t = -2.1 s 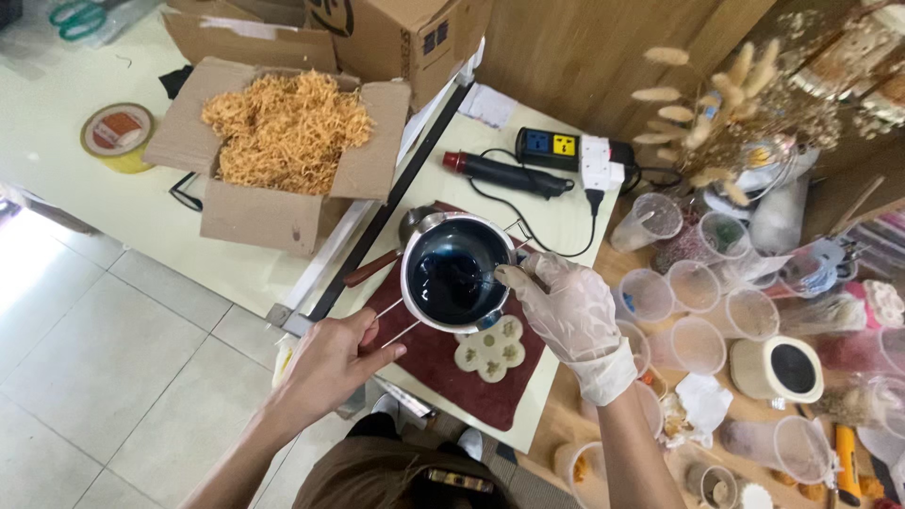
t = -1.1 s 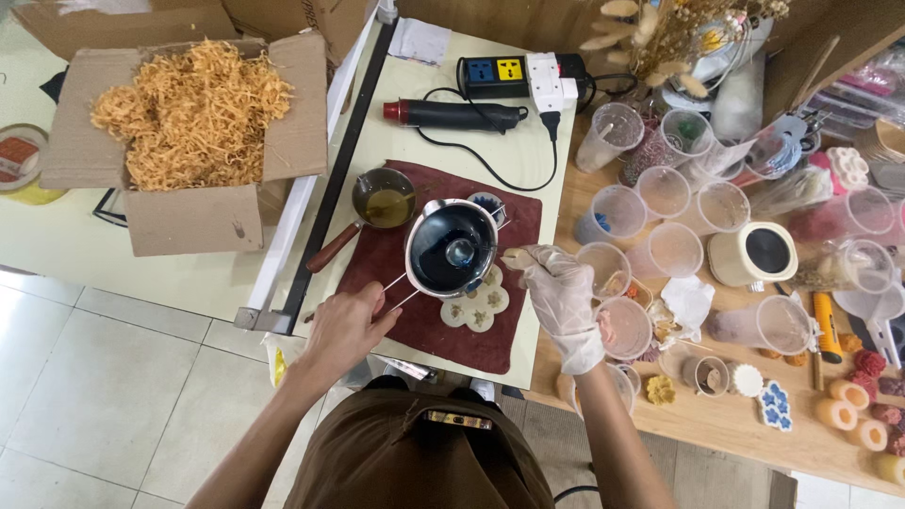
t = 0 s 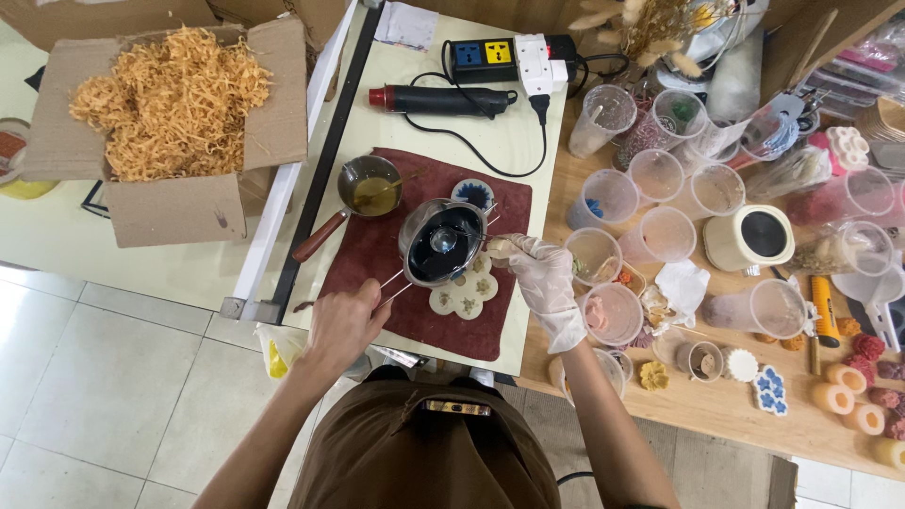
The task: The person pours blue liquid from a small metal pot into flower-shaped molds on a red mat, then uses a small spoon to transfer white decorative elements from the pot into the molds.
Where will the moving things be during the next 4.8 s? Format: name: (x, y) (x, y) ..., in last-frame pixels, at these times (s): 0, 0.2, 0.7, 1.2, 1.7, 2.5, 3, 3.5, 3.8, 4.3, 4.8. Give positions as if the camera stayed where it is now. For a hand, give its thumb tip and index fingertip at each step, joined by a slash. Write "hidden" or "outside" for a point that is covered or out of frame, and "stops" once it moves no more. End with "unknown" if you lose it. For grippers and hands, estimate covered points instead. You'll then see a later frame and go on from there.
small steel pouring pot with wire handle: (443, 243) (442, 244) (442, 244) (444, 244) (444, 242) (438, 239) (418, 222) (422, 219) (428, 219) stops
small metal spoon with wire handle: (464, 243) (464, 245) (464, 244) (464, 244) (464, 243) (464, 242) (454, 226) (451, 223) (452, 223) (458, 217) (459, 217)
left hand: (388, 303)/(370, 305) (389, 304)/(370, 306) (390, 304)/(371, 307) (392, 303)/(370, 306) (393, 302)/(372, 305) (390, 303)/(369, 304) (374, 289)/(350, 296) (379, 282)/(358, 286) (382, 280)/(362, 283) stops
right hand: (512, 256)/(501, 241) (507, 257)/(499, 243) (508, 259)/(498, 243) (508, 258)/(498, 243) (509, 253)/(502, 240) (507, 251)/(499, 238) (500, 235)/(491, 222) (496, 236)/(485, 220) (497, 234)/(486, 219) (502, 231)/(493, 215) (502, 231)/(494, 214)

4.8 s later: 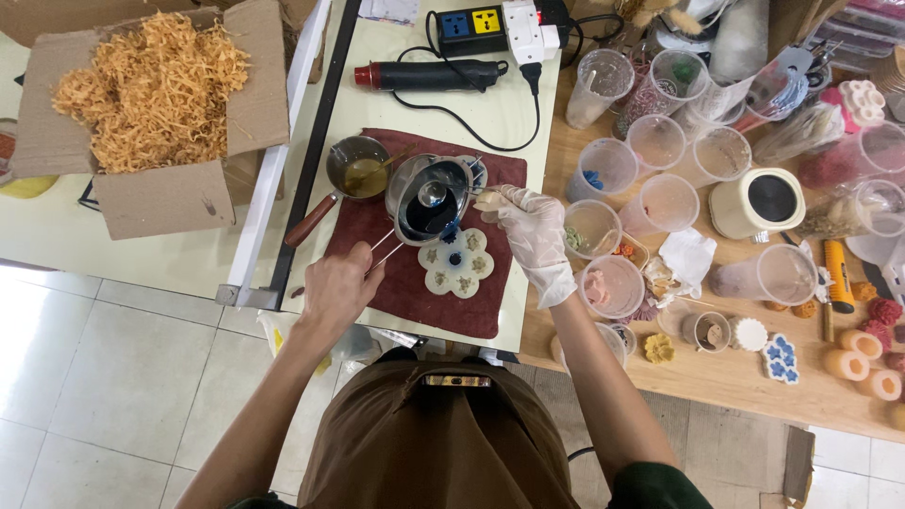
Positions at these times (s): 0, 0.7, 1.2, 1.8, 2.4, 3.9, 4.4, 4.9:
small steel pouring pot with wire handle: (428, 199) (423, 192) (415, 182) (418, 188) (424, 193) (421, 194) (410, 202) (412, 220)
small metal spoon with wire handle: (452, 197) (450, 188) (447, 181) (446, 183) (446, 185) (448, 184) (445, 190) (430, 218)
left hand: (381, 264)/(361, 270) (380, 264)/(359, 270) (372, 255)/(348, 261) (373, 259)/(350, 266) (377, 262)/(356, 266) (381, 264)/(355, 272) (368, 277)/(337, 290) (371, 294)/(343, 304)
right hand: (497, 208)/(489, 191) (495, 199)/(488, 184) (492, 186)/(485, 175) (492, 190)/(485, 176) (494, 193)/(485, 177) (495, 196)/(487, 178) (493, 189)/(484, 182) (451, 207)/(453, 206)

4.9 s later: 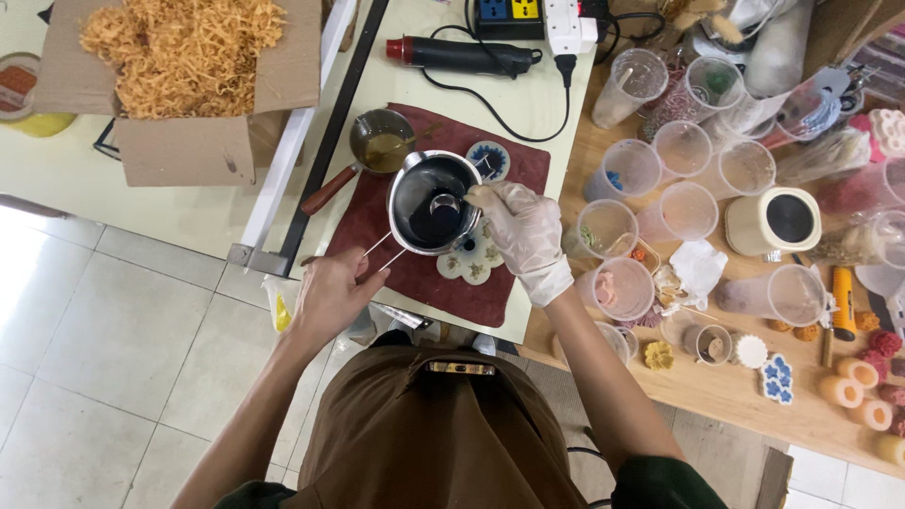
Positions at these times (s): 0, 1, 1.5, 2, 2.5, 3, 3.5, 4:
small steel pouring pot with wire handle: (434, 204) (409, 211) (408, 211) (407, 211) (423, 197) (430, 190) (453, 186) (471, 185)
small metal spoon with wire handle: (455, 204) (491, 230) (488, 230) (509, 223) (515, 220) (518, 217) (507, 197) (492, 175)
left hand: (385, 274)/(356, 281) (370, 284)/(344, 296) (370, 284)/(341, 299) (369, 284)/(343, 298) (378, 269)/(354, 283) (384, 265)/(360, 268) (401, 253)/(377, 256) (416, 246)/(395, 245)
right hand: (478, 195)/(479, 193) (531, 219)/(524, 219) (526, 224)/(520, 223) (558, 205)/(550, 210) (541, 230)/(543, 224) (572, 209)/(562, 214) (575, 189)/(567, 198) (533, 180)/(525, 189)

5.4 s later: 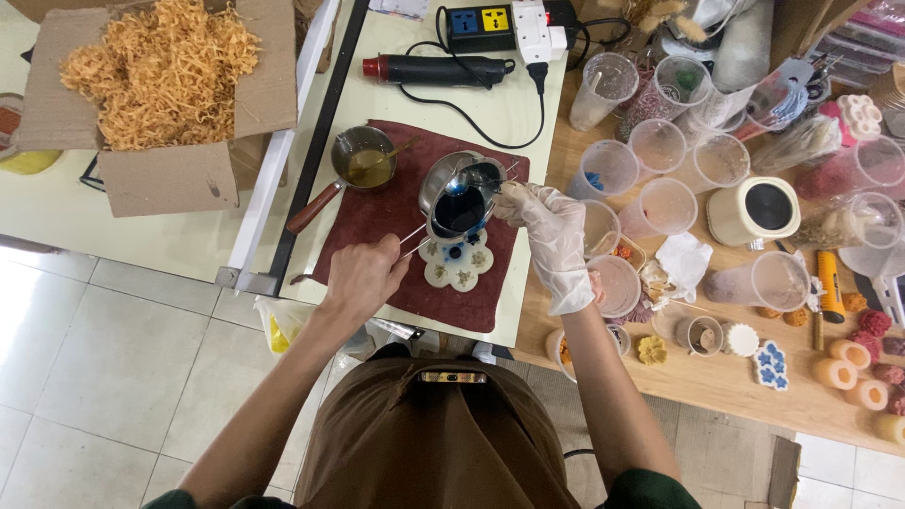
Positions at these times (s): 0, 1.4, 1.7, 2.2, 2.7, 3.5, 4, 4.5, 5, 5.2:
small steel pouring pot with wire handle: (461, 197) (459, 198) (458, 199) (459, 200) (461, 201) (462, 199) (463, 199) (454, 191) (427, 186) (412, 199)
small metal spoon with wire handle: (486, 184) (488, 185) (489, 185) (490, 186) (492, 187) (491, 186) (492, 185) (479, 184) (463, 183) (452, 191)
left hand: (407, 257)/(388, 264) (407, 263)/(387, 266) (406, 262)/(388, 267) (406, 262)/(387, 268) (409, 262)/(390, 269) (411, 261)/(391, 267) (409, 261)/(391, 267) (407, 257)/(373, 266) (384, 262)/(348, 276) (372, 273)/(342, 287)

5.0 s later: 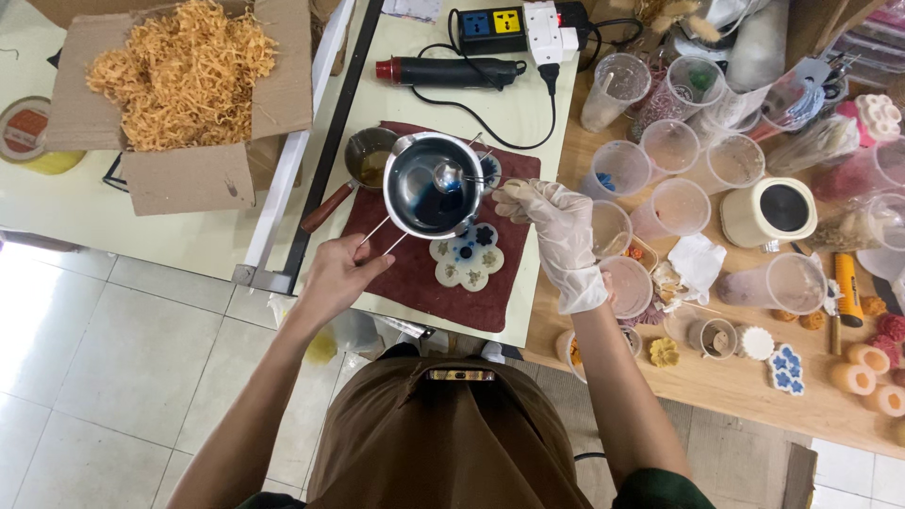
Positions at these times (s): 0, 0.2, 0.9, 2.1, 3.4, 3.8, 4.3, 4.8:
small steel pouring pot with wire handle: (433, 185) (419, 198) (449, 209) (408, 200) (387, 188) (388, 187) (405, 192) (433, 198)
small metal spoon with wire handle: (468, 181) (457, 189) (472, 202) (437, 212) (417, 202) (419, 202) (435, 205) (448, 214)
left hand: (391, 260)/(355, 273) (379, 271)/(349, 284) (403, 279)/(378, 286) (375, 286)/(333, 302) (353, 279)/(312, 295) (355, 279)/(316, 295) (367, 282)/(327, 295) (388, 282)/(354, 297)
right hand: (517, 188)/(508, 191) (506, 197)/(498, 193) (521, 208)/(511, 203) (507, 230)/(516, 231) (516, 253)/(521, 251) (560, 243)/(564, 229) (497, 221)/(518, 238) (473, 216)/(495, 234)

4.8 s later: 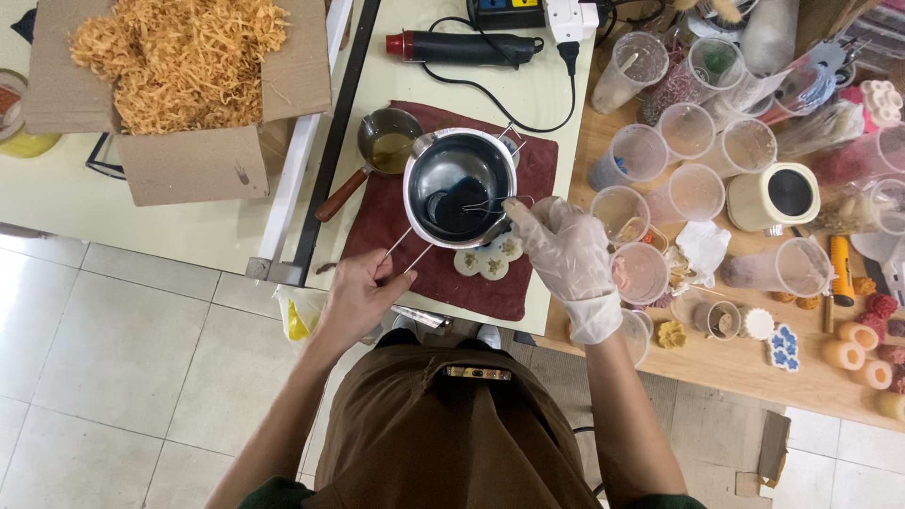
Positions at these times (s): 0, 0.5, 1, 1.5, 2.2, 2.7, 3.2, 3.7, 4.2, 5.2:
small steel pouring pot with wire handle: (460, 188) (442, 180) (401, 177) (414, 177) (445, 193) (443, 213) (454, 212) (459, 216) stops
small metal spoon with wire handle: (482, 208) (470, 197) (435, 192) (441, 194) (446, 202) (445, 221) (466, 217) (489, 218) (493, 222) (498, 222)
left hand: (412, 275)/(377, 291) (398, 270)/(362, 286) (370, 271)/(339, 290) (372, 265)/(335, 281) (376, 256)/(347, 261) (373, 265)/(346, 264) (383, 266)/(360, 269) (385, 266)/(364, 270) stops
right hand: (511, 212)/(529, 230) (544, 220)/(547, 222) (450, 289)/(466, 239) (473, 250)/(474, 250) (479, 219)/(486, 215) (485, 220)/(477, 233) (511, 235)/(500, 250) (518, 241)/(509, 251) (520, 241)/(510, 254) (519, 244)/(513, 257)

